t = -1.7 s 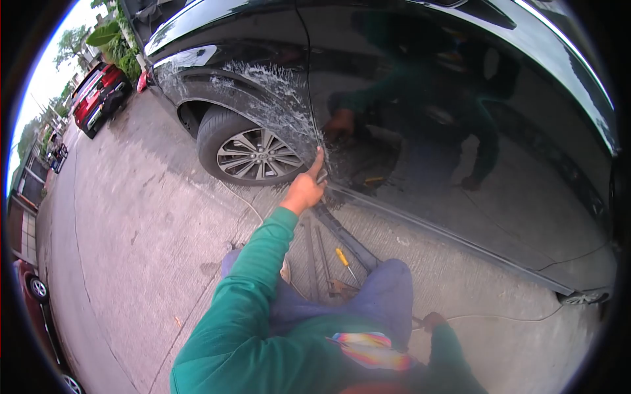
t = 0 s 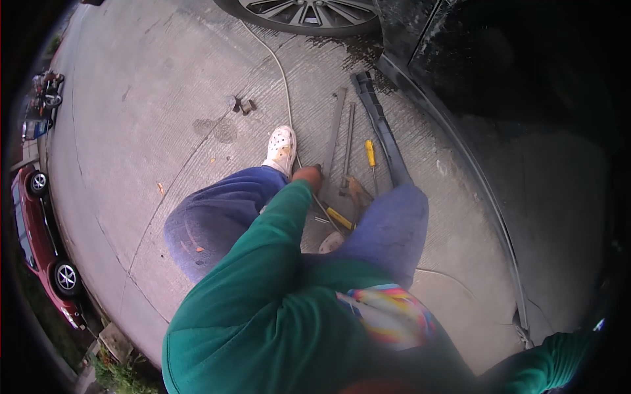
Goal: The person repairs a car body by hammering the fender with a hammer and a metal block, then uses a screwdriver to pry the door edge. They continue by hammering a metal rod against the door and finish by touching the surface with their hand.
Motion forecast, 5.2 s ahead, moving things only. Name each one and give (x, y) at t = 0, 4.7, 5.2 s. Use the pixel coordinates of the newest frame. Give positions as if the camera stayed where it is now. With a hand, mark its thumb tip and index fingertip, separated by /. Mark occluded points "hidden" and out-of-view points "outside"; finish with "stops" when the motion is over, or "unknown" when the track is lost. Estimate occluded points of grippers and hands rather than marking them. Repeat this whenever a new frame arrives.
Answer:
yellow-handled screwdriver: (373, 165) hidden (403, 90)

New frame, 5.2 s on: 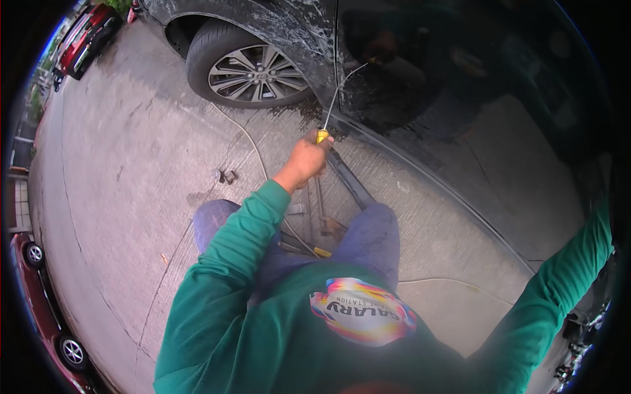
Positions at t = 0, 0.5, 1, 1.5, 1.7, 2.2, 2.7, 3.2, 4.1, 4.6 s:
yellow-handled screwdriver: (324, 130) (355, 123) (344, 138) (335, 126) (337, 126) (343, 125) (347, 124) (352, 123) (354, 123) (347, 125)
left hand: (334, 136)/(330, 140) (366, 121)/(362, 125) (354, 122)/(354, 125) (366, 112)/(367, 120) (363, 112)/(364, 119) (346, 103)/(346, 110) (356, 105)/(355, 115) (356, 106)/(357, 110) (359, 105)/(361, 107) (353, 108)/(353, 109)

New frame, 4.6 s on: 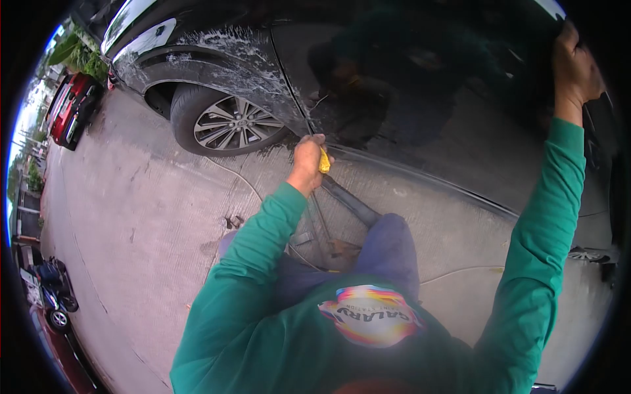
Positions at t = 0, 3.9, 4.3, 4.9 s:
yellow-handled screwdriver: (320, 149) (323, 154) (325, 215) hidden
left hand: (321, 132)/(322, 134) (330, 149)/(329, 144) (329, 215)/(333, 211) (290, 187)/(286, 179)

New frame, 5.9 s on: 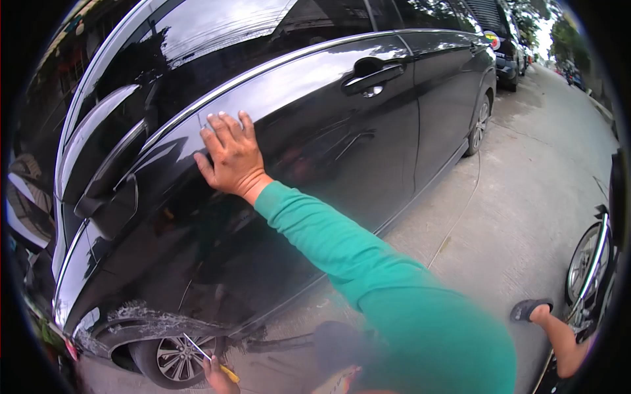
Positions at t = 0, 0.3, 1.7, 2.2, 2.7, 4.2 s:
yellow-handled screwdriver: (216, 363) (201, 368) (153, 360) (224, 387) (228, 390) outside
wooden-handled hammer: (370, 358) (370, 358) (370, 358) (370, 358) (370, 358) (384, 348)
left hand: (213, 353)/(210, 347) (199, 363)/(196, 358) (152, 356)/(151, 347) (228, 388)/(226, 386) outside/(231, 390) outside
right hand: (199, 153)/(205, 128) (171, 175)/(174, 156) (173, 181)/(174, 169) (173, 181)/(174, 170) (174, 188)/(171, 169) (385, 356)/(394, 346)

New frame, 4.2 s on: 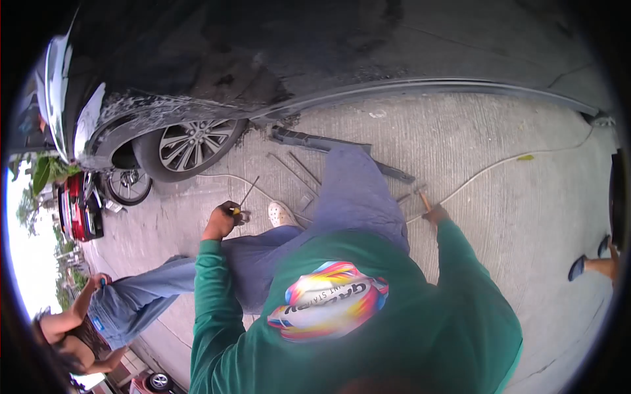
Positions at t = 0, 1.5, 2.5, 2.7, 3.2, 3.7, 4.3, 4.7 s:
yellow-handled screwdriver: (238, 209) (175, 141) (197, 146) (252, 171) (260, 157) (248, 154) (249, 156) (268, 148)
wooden-handled hammer: (426, 202) (227, 151) (221, 129) (293, 122) (352, 147) (353, 153) (363, 158) (365, 160)
left hand: (241, 212)/(239, 207) (170, 137)/(167, 127) (197, 143)/(195, 139) (241, 157)/(239, 154) (257, 150)/(256, 140) (247, 159)/(246, 148) (248, 158)/(246, 145) (269, 147)/(265, 137)
right hand: (424, 213)/(436, 207) (242, 133)/(246, 126) (251, 118)/(254, 108) (316, 122)/(316, 114) (365, 153)/(365, 147) (364, 158)/(364, 151) (374, 166)/(375, 159) (375, 167)/(375, 162)

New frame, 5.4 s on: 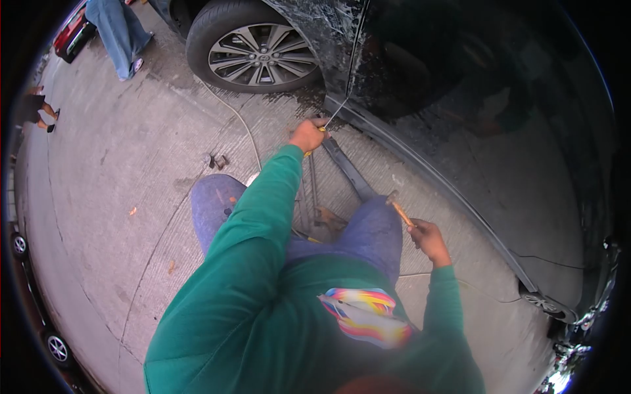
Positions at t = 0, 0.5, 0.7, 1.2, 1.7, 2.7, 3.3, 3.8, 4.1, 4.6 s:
yellow-handled screwdriver: (322, 129) (363, 133) (361, 134) (327, 138) (322, 137) (365, 129) (366, 131) (375, 135) stops
wooden-handled hammer: (403, 215) (406, 201) (407, 157) (360, 142) (382, 169) (397, 159) (353, 126) (345, 127) (351, 119) (350, 113)
left hand: (329, 133)/(329, 119) (380, 143)/(364, 121) (377, 144)/(360, 120) (333, 139)/(330, 124) (326, 137)/(327, 122) (377, 129)/(372, 120) (379, 134)/(383, 129) (388, 130)/(391, 125) stops
right hand: (408, 225)/(407, 220) (412, 213)/(412, 207) (410, 174)/(408, 166) (373, 151)/(373, 143) (393, 179)/(393, 173) (406, 172)/(405, 166) (372, 136)/(370, 126) (365, 121)/(362, 115) (369, 117)/(367, 112) (370, 117)/(366, 112)

